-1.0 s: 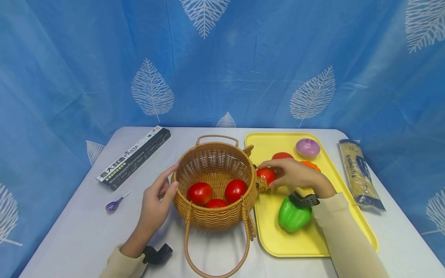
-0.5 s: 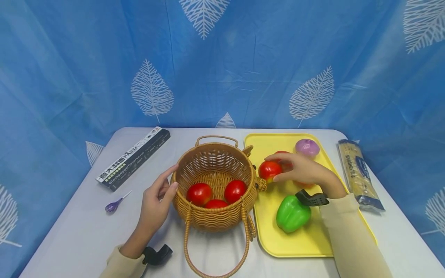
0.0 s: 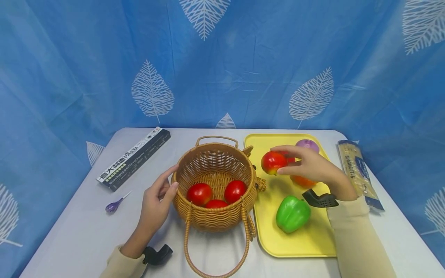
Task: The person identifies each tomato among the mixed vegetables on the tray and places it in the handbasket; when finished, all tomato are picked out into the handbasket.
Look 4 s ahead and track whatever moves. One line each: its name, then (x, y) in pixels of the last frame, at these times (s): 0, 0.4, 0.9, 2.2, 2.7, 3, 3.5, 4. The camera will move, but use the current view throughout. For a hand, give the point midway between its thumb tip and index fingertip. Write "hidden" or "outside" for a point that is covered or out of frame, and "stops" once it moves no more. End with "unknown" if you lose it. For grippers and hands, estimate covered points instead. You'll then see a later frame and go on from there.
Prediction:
red tomato: (274, 162) (270, 161) (262, 158) (229, 157) (225, 159) (225, 159) (206, 172) (206, 172)
right hand: (276, 163) (273, 162) (265, 157) (232, 156) (227, 160) (226, 159) (234, 155) (275, 139)

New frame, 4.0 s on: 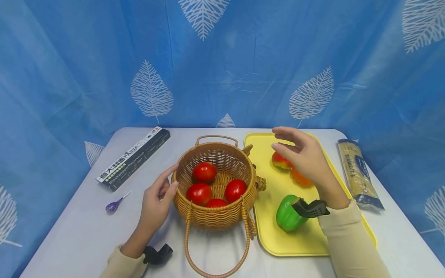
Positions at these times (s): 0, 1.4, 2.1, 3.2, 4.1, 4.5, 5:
red tomato: (282, 161) (282, 161) (282, 159) (279, 159) (274, 149) (269, 148) (256, 146)
right hand: (275, 138) (284, 154) (285, 158) (282, 158) (280, 147) (276, 147) (265, 146)

